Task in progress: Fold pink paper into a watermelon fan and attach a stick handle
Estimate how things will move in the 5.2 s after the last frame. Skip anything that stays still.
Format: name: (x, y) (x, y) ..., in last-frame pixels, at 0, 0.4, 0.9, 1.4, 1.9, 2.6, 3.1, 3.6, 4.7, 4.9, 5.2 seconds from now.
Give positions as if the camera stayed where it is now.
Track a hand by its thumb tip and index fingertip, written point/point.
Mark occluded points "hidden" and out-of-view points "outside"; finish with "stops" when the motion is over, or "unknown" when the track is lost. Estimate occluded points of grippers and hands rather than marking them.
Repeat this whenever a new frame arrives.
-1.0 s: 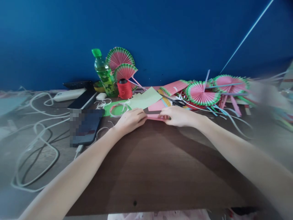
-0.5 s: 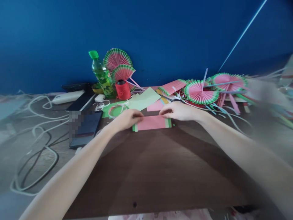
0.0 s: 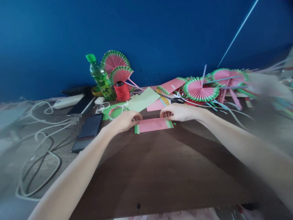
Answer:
pink pleated paper with green edges: (153, 125) (153, 125) (153, 125) (153, 125) (155, 125) (150, 111) (151, 121) stops
left hand: (139, 122)/(141, 121) (137, 122)/(140, 122) (140, 127)/(143, 127) (144, 130)/(150, 126) (149, 123)/(150, 122) (144, 116)/(146, 114) (141, 124)/(142, 124) (141, 120)/(141, 122) (139, 117)/(141, 120) (140, 118)/(140, 120) (139, 119)/(140, 121)
right hand: (164, 120)/(162, 120) (167, 119)/(165, 121) (168, 124)/(163, 125) (165, 129)/(160, 126) (162, 120)/(162, 120) (161, 110)/(160, 113) (164, 120)/(161, 122) (164, 116)/(161, 119) stops

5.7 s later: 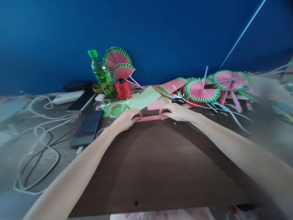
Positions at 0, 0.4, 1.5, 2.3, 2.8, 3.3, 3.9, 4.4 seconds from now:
pink pleated paper with green edges: (151, 118) (151, 118) (153, 117) (148, 115) (145, 115) (156, 132) stops
thin roll of double-sided tape: (117, 110) (117, 110) (117, 110) (117, 110) (116, 106) (146, 109) (151, 111) (153, 111)
left hand: (140, 117)/(141, 120) (138, 117)/(150, 118) (145, 123)/(149, 120) (144, 117)/(145, 118) (125, 110)/(126, 108) (142, 105)/(142, 103) (153, 117)/(151, 102) (157, 115)/(158, 112)
right hand: (163, 115)/(161, 117) (162, 115)/(159, 117) (159, 121)/(156, 119) (154, 116)/(149, 115) (160, 115)/(150, 110) (157, 113)/(152, 100) (157, 105)/(149, 102) (157, 102)/(155, 103)

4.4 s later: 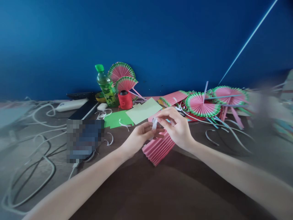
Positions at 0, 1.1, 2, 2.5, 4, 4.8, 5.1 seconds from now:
thin roll of double-sided tape: (155, 125) (146, 124) (144, 123) (149, 126) (148, 124) (148, 121) (147, 120)
left hand: (159, 130)/(159, 127) (151, 126)/(151, 124) (151, 130)/(149, 130) (151, 127)/(152, 126) (154, 131)/(153, 122) (153, 131)/(155, 121) (152, 129)/(155, 122)
right hand: (159, 118)/(157, 119) (154, 127)/(153, 124) (154, 129)/(154, 132) (155, 128)/(156, 131) (154, 127)/(153, 129) (154, 128)/(153, 128) (153, 129)/(152, 130)

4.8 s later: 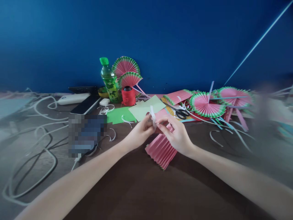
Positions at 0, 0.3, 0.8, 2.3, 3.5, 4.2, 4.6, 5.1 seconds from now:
pink pleated paper with green edges: (163, 150) (163, 150) (163, 150) (163, 150) (163, 150) (163, 150) (163, 150) (169, 145)
thin roll of double-sided tape: (152, 119) (151, 117) (146, 116) (149, 122) (152, 122) (153, 120) (137, 115) (135, 123)
short white strip of tape: hidden hidden hidden hidden (162, 114) (163, 119) (178, 122) (175, 122)
left hand: (157, 128)/(160, 119) (156, 126)/(160, 120) (148, 118)/(152, 119) (150, 119)/(157, 123) (153, 123)/(161, 122) (148, 116)/(157, 116) (143, 117)/(144, 122) (170, 146)/(158, 137)
right hand: (159, 125)/(157, 125) (158, 126)/(157, 127) (157, 130)/(156, 131) (157, 135)/(154, 137) (170, 111)/(172, 111) (172, 126)/(172, 128) (180, 111)/(182, 112) (187, 145)/(189, 140)

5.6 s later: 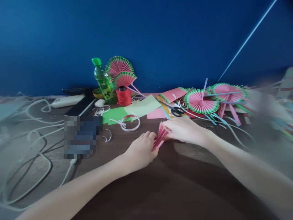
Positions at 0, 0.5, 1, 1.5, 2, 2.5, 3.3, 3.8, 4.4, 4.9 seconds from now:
pink pleated paper with green edges: (159, 138) (154, 121) (150, 121) (145, 123) (145, 123) stops
short white strip of tape: (165, 121) (163, 121) (159, 133) (153, 128) (151, 130) (151, 130) (151, 130) (151, 131) (153, 130) (153, 128)
left hand: (158, 148)/(158, 143) (157, 129)/(156, 127) (156, 131)/(155, 124) (156, 131)/(152, 123) stops
right hand: (166, 135)/(170, 133) (167, 112)/(169, 106) (156, 128)/(156, 114) (152, 132)/(154, 116) (151, 132)/(153, 117) (150, 133)/(152, 119) (150, 135)/(152, 121) (151, 136)/(151, 120) (154, 134)/(153, 116) (152, 134)/(153, 117)

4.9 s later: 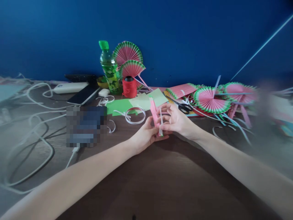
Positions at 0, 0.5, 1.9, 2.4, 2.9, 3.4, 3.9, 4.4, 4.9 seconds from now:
pink pleated paper with green edges: (156, 117) (155, 117) (156, 115) (160, 116) (163, 118) stops
short white strip of tape: (161, 122) (161, 122) (159, 121) (162, 125) (163, 126) stops
left hand: (165, 128)/(161, 118) (164, 128)/(160, 118) (163, 134)/(163, 116) (167, 136)/(166, 117) (169, 139)/(169, 118) stops
right hand: (161, 128)/(162, 110) (159, 130)/(162, 111) (159, 131)/(159, 112) (163, 116)/(165, 112) (164, 115)/(165, 114) (165, 115)/(164, 116) stops

